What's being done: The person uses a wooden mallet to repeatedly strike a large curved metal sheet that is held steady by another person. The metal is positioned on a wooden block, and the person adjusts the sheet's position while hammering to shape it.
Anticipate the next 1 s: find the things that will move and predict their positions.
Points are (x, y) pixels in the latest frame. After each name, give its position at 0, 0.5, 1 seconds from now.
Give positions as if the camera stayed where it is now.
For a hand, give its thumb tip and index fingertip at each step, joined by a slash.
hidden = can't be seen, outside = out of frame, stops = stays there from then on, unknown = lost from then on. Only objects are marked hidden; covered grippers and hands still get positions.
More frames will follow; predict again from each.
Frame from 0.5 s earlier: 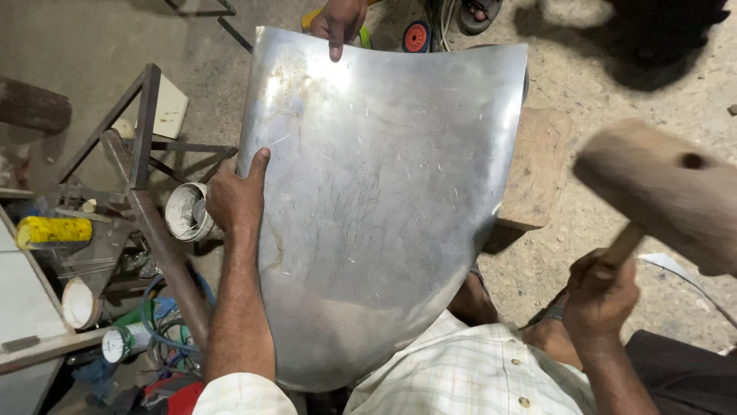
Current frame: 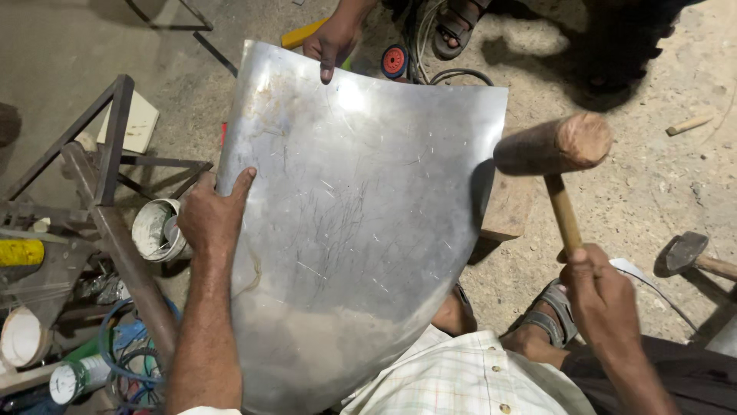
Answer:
wooden mallet: (555, 167) (575, 145) (634, 142)
right hand: (584, 253)/(565, 272) (603, 243)/(582, 259) (631, 260)/(603, 277)

